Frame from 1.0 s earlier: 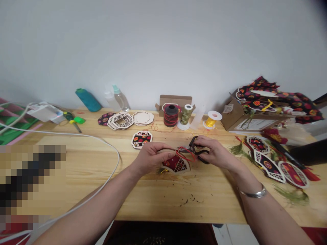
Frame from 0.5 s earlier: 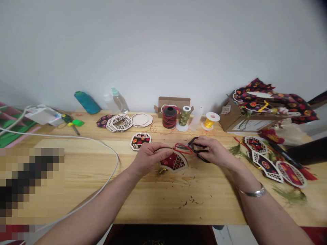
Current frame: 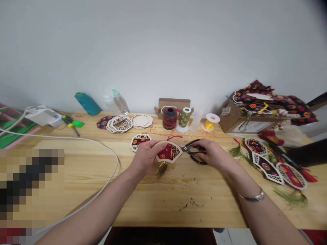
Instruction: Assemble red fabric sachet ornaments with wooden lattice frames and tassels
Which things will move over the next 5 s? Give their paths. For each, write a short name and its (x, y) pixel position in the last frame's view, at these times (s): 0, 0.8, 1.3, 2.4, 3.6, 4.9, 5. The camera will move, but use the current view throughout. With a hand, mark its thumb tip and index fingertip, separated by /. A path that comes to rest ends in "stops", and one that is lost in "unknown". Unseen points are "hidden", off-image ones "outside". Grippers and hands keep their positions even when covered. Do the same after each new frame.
red fan-shaped ornament with green tassel: (168, 152) (164, 149) (167, 156) (169, 157) (169, 156) (175, 148) (179, 146)
black scissors: (192, 151) (192, 142) stops
left hand: (168, 143)/(169, 144) (165, 141)/(167, 143) (170, 145)/(172, 145) (172, 147)/(175, 148) (172, 148)/(168, 144) (167, 141)/(168, 140) (157, 134)/(158, 133)
right hand: (197, 154)/(190, 147) (216, 123)/(200, 133) (176, 148)/(173, 149) (179, 152)/(180, 155) (179, 151)/(180, 154) (186, 144)/(186, 147) (192, 143)/(191, 146)

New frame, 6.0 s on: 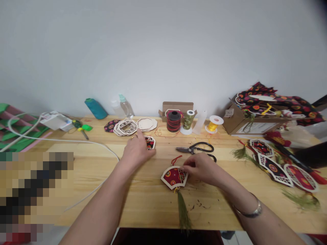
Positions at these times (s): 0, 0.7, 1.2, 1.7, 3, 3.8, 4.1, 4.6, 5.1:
octagonal lattice ornament with dark patterned fabric: (147, 144) (178, 151) (181, 162) (224, 118) (188, 138) (155, 151) (159, 149) stops
loose orange-red thread: (158, 133) (158, 133) (164, 140) (154, 137) (155, 137) (153, 135) (158, 135) (174, 136) (208, 134)
left hand: (153, 147)/(139, 128) (182, 156)/(168, 132) (160, 134)/(160, 133) (143, 130)/(144, 121) (140, 128)/(142, 128) (143, 132)/(145, 134) (152, 131)/(153, 133) (159, 136)/(163, 134) (158, 136)/(160, 132)
right hand: (182, 166)/(185, 174) (184, 150)/(188, 157) (187, 154)/(191, 160) (229, 122)/(229, 127) (197, 137)/(199, 145) (158, 146)/(164, 151) (160, 143)/(165, 147) (187, 127)/(188, 129) (224, 130)/(219, 127)

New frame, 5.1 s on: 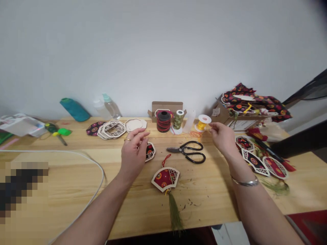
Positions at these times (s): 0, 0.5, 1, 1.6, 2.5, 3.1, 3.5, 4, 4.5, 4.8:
black scissors: (187, 151) (187, 151) (188, 150) (187, 153) (192, 146) stops
left hand: (147, 138)/(149, 133) (149, 139)/(152, 136) (150, 140)/(153, 137) (150, 140)/(153, 137) (160, 151)/(162, 152) (161, 190)/(159, 171) (161, 190)/(159, 171) (161, 189)/(159, 172) (160, 188)/(159, 172) (160, 186)/(158, 172)
right hand: (211, 129)/(207, 126) (201, 140)/(200, 143) (198, 152)/(197, 150) (196, 159)/(198, 160) (176, 165)/(174, 165) (177, 184)/(168, 168) (176, 185)/(168, 170) stops

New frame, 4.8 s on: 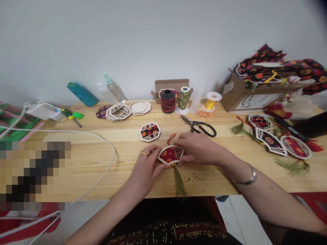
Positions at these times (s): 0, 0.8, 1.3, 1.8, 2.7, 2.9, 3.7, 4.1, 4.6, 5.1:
red fan-shaped ornament with green tassel: (171, 155) (171, 155) (171, 155) (171, 155) (171, 155) (170, 155) (177, 134) (181, 130) (179, 127) (178, 127)
left hand: (164, 161)/(163, 149) (162, 159)/(164, 149) (163, 159)/(165, 150) (164, 158)/(166, 152) (164, 157)/(163, 154) (163, 157)/(162, 154) (171, 132)/(175, 132) (173, 130)/(175, 124) (170, 130)/(171, 125) (167, 132)/(171, 124)
right hand: (178, 161)/(173, 148) (178, 162)/(173, 149) (177, 160)/(171, 149) (178, 159)/(171, 148) (178, 160)/(173, 149) (178, 159)/(175, 150) (182, 134)/(180, 131) (185, 124)/(185, 126) (187, 120)/(186, 123) (187, 120)/(187, 124)

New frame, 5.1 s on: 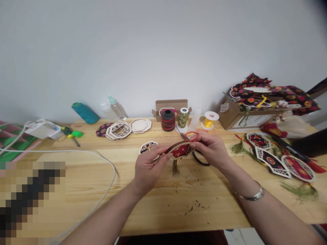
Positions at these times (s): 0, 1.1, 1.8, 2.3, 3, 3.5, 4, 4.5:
left hand: (169, 155)/(174, 148) (170, 152)/(172, 147) (173, 153)/(178, 152) (171, 149)/(174, 152) (170, 148)/(172, 150) (169, 148)/(171, 150) (166, 146)/(169, 152) (170, 150)/(172, 147)

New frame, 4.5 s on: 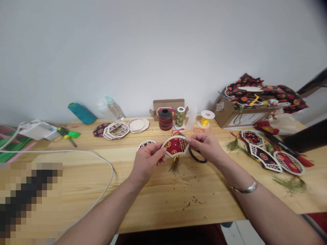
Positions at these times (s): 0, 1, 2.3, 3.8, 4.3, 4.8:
red fan-shaped ornament with green tassel: (175, 146) (174, 145) (172, 153) (174, 157) (173, 158) (174, 154)
right hand: (186, 139)/(189, 146) (184, 139)/(189, 146) (181, 145)/(184, 151) (178, 151)/(176, 150) (177, 149)/(177, 151) (178, 146)/(179, 148)

